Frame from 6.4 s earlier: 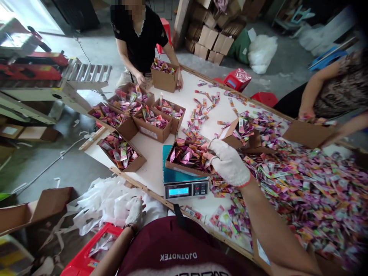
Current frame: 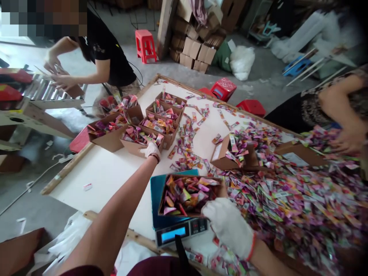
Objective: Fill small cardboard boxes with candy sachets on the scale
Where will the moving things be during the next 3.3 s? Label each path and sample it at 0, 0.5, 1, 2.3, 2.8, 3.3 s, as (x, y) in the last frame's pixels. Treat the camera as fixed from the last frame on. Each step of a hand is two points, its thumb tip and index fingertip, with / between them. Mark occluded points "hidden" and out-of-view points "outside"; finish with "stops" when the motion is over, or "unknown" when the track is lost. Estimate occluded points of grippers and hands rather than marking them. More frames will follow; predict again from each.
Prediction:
small cardboard box of sachets: (136, 149) (144, 143) stops
small cardboard box of sachets: (190, 195) (190, 216) (190, 216) hidden hidden (96, 159)
small cardboard box of sachets: hidden hidden hidden (235, 158) (229, 153) (207, 198)
right hand: (211, 211)/(206, 214) (245, 220)/(241, 212) (210, 225)/(204, 217) (233, 169)/(231, 163) (228, 159)/(229, 159) (230, 225)/(227, 222)

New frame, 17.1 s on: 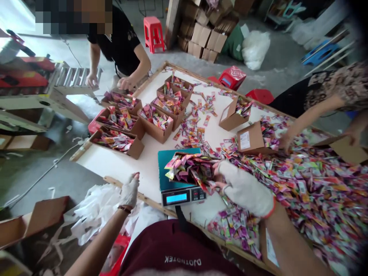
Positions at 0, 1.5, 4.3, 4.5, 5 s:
small cardboard box of sachets: (193, 170) (106, 143) stops
small cardboard box of sachets: hidden hidden (243, 194) (189, 174) (184, 173)
left hand: (138, 175)/(139, 175) (137, 173)/(138, 168) (116, 146)/(119, 149) (124, 168)/(126, 170) (131, 190)/(133, 187)

